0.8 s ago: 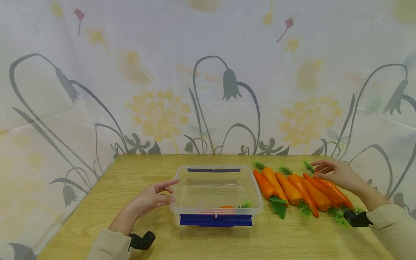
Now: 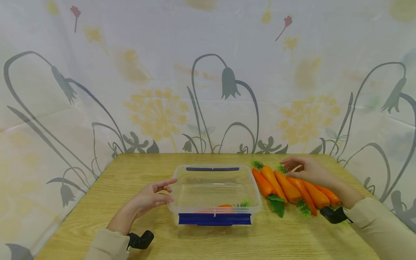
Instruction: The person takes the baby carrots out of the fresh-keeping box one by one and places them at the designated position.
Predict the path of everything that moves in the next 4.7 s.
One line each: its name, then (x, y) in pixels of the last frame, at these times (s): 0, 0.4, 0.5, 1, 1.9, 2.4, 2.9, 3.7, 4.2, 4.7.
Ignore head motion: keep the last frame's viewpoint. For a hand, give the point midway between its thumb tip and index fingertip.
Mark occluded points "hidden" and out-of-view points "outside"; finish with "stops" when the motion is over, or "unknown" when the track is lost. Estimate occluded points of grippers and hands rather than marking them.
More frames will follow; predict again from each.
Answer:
orange toy carrot with green leaves: (220, 209) (220, 209) (220, 209) (220, 209) (220, 209) (220, 208) (215, 203) (211, 188) (220, 174) (234, 166)
right hand: (283, 169) (269, 169) (266, 168) (249, 168) (223, 187) (220, 206) (218, 198) (216, 193) (224, 179) (238, 172)

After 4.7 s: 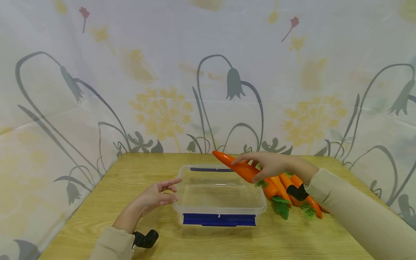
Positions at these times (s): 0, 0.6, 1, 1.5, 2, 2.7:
orange toy carrot with green leaves: (239, 167) (270, 164) (292, 164) (319, 168) (339, 172) hidden
right hand: (243, 172) (272, 170) (294, 170) (320, 174) (341, 180) unknown

